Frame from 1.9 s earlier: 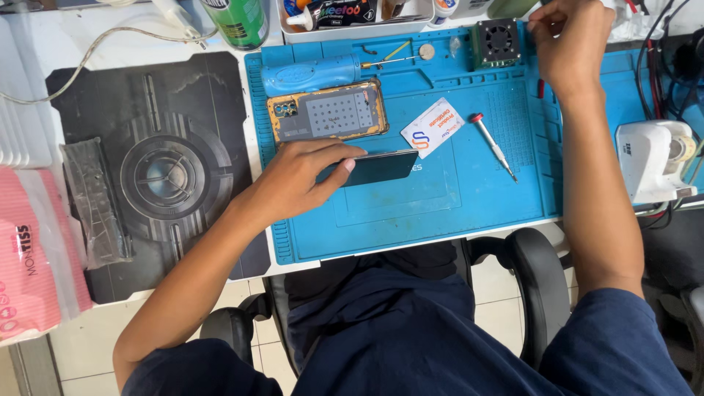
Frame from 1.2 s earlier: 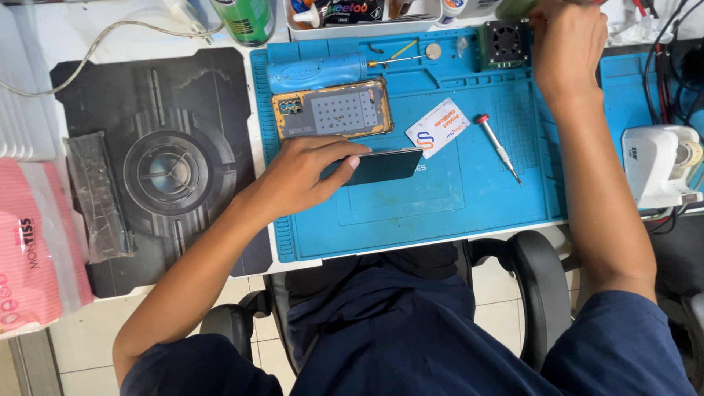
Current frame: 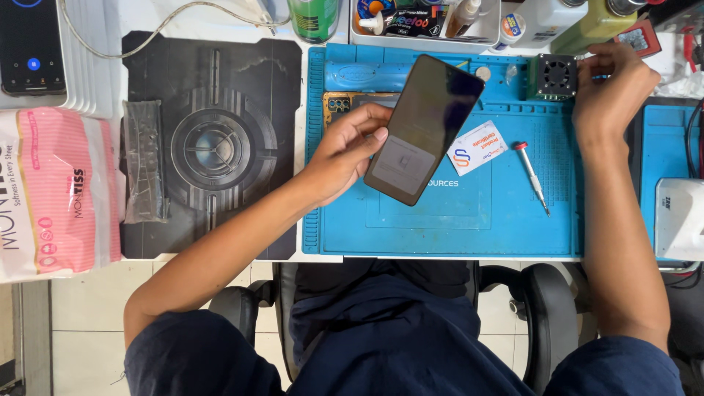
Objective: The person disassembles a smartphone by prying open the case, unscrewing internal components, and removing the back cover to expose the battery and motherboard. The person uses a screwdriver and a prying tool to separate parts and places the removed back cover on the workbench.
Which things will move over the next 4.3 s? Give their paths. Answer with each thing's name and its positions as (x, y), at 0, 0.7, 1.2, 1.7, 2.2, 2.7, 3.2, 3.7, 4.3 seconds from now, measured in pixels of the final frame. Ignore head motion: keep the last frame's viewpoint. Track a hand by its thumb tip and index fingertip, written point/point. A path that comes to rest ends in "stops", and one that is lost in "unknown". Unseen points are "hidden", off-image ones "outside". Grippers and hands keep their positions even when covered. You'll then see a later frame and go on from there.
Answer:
black smartphone: (424, 130) (410, 124) (402, 125) (388, 128) (386, 147) (396, 186) (376, 198) (372, 184) (373, 189)
left hand: (385, 129)/(398, 122) (373, 150)/(382, 131) (367, 152)/(374, 133) (353, 142)/(363, 128) (353, 154)/(370, 145) (384, 176)/(392, 177) (376, 175)/(394, 179) (367, 159)/(394, 157) (372, 166)/(397, 166)
right hand: (596, 72)/(592, 55) (430, 200)/(453, 111) (408, 191)/(424, 124) (451, 173)/(461, 111) (502, 120)/(503, 84) (452, 154)/(445, 144) (439, 185)/(438, 177) (418, 141)/(420, 135) (401, 113)/(397, 106)

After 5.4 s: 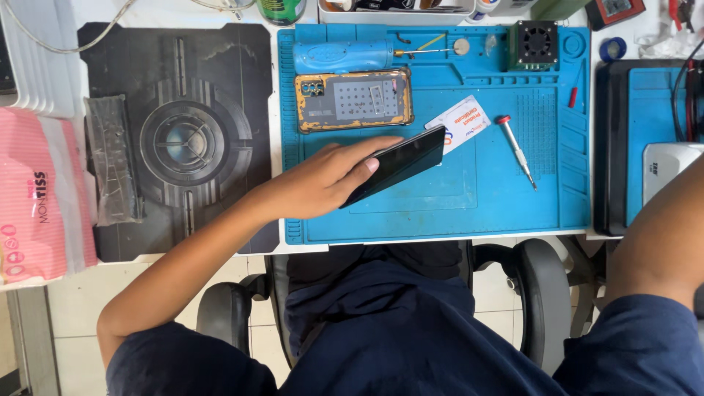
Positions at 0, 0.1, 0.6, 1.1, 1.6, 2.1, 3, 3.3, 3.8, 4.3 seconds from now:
left hand: (378, 163)/(402, 137) (377, 170)/(399, 145) (364, 184)/(393, 161) (364, 187)/(399, 161) (365, 189)/(398, 163) (371, 189)/(399, 165) (368, 190)/(405, 162) (367, 191)/(403, 165) (370, 188)/(403, 162) (376, 180)/(401, 159)
right hand: outside outside (609, 14)/(609, 11) (450, 161)/(454, 152) (451, 164)/(448, 153) (452, 166)/(449, 155) (446, 170)/(445, 159) (435, 173)/(439, 164) (422, 182)/(423, 178) (425, 171)/(430, 163)

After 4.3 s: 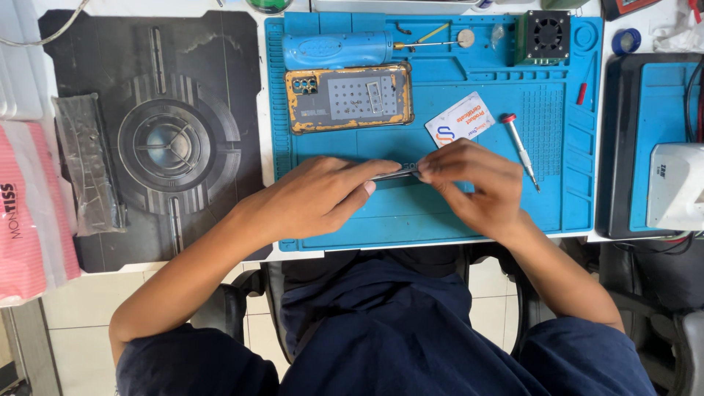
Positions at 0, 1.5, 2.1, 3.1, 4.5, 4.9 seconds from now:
black smartphone: (383, 176) (380, 178) (379, 179) (371, 177) (395, 188) (397, 181)
thin metal prying tool: (416, 174) (400, 183) (393, 185) (390, 179) hidden hidden
left hand: (374, 189)/(400, 165) (374, 188)/(388, 176) (373, 191)/(385, 179) (361, 190)/(353, 178) (404, 205)/(396, 183) (405, 196)/(399, 175)
right hand: (425, 178)/(431, 172) (409, 182)/(414, 180) (395, 183)/(403, 185) (397, 178)/(402, 176) (430, 182)/(448, 184) (430, 187)/(454, 191)

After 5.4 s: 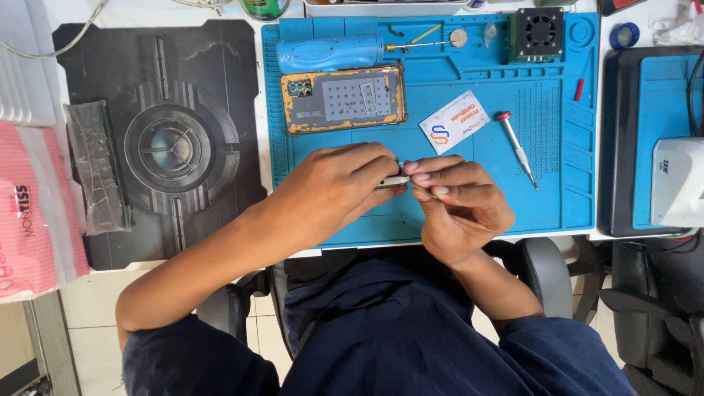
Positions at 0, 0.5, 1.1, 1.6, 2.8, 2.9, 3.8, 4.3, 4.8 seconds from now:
black smartphone: (392, 180) (399, 174) (405, 178) (411, 180) (399, 170) (399, 171) (390, 180) stops
left hand: (399, 199)/(394, 176) (401, 194)/(392, 174) (405, 197)/(398, 174) (422, 195)/(412, 164) (388, 184)/(379, 167) (386, 184)/(379, 168) (379, 190)/(382, 169) (388, 191)/(382, 173) (386, 193)/(385, 174)
right hand: (417, 183)/(443, 191) (414, 174)/(437, 188) (435, 180)/(459, 180) (437, 175)/(471, 189) (428, 174)/(462, 185) (420, 178)/(453, 187) (409, 174)/(441, 180) (406, 179)/(437, 182) (414, 180)/(444, 182)

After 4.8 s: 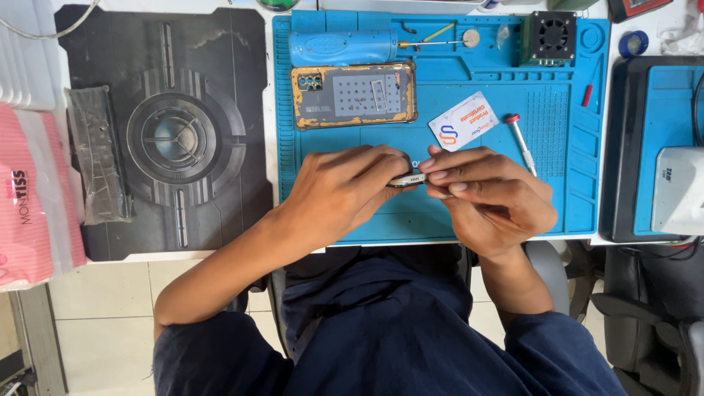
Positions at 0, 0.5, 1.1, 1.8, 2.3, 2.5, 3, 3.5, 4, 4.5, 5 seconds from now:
black smartphone: (406, 180) (399, 169) (401, 168) (408, 169) (405, 160) (408, 160) (411, 160) (413, 162) (436, 178) (385, 171) (378, 167)
thin metal prying tool: hidden (413, 184) (415, 176) (416, 178) (417, 180) (418, 180) (421, 179) (422, 176) (479, 206) (460, 231) (448, 218)
left hand: (397, 190)/(398, 171) (400, 177)/(396, 160) (403, 177)/(398, 159) (408, 179)/(400, 163) (404, 168)/(402, 153) (410, 167)/(400, 156) (409, 167)/(401, 159) (413, 170)/(399, 164) (423, 185)/(443, 157) (408, 184)/(434, 168) (406, 195)/(428, 171)
right hand: (427, 178)/(458, 181) (403, 179)/(425, 187) (411, 170)/(438, 174) (423, 173)/(455, 175) (408, 172)/(435, 181) (415, 165)/(445, 171) (411, 166)/(440, 184) (416, 173)/(443, 177) (463, 194)/(492, 199) (447, 215)/(480, 226) (441, 210)/(472, 223)

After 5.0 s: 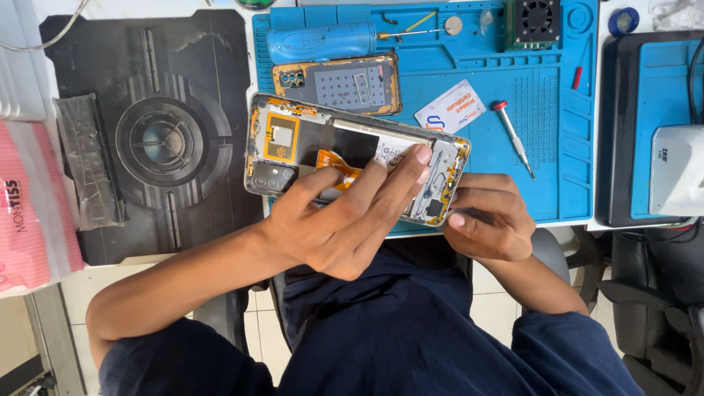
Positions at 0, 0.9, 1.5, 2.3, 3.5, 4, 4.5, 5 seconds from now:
thin metal prying tool: (437, 209) (420, 190) stops
silver screwdriver with red cap: (514, 136) (471, 132) (448, 145) (442, 158) (419, 116) (394, 121) (424, 163) (414, 173)
left hand: (385, 189)/(405, 163) (384, 195)/(388, 154) (380, 196)/(390, 155) (380, 192)/(390, 154) (381, 196)/(388, 157) (379, 195)/(390, 157) (374, 193)/(385, 160) (370, 193)/(384, 159)
right hand: (428, 201)/(458, 213) (475, 141)/(472, 128) (443, 150)/(450, 144) (439, 158)/(441, 158) (421, 122)/(410, 109) (402, 121)/(381, 108) (421, 180)/(416, 163) (434, 172)/(414, 172)

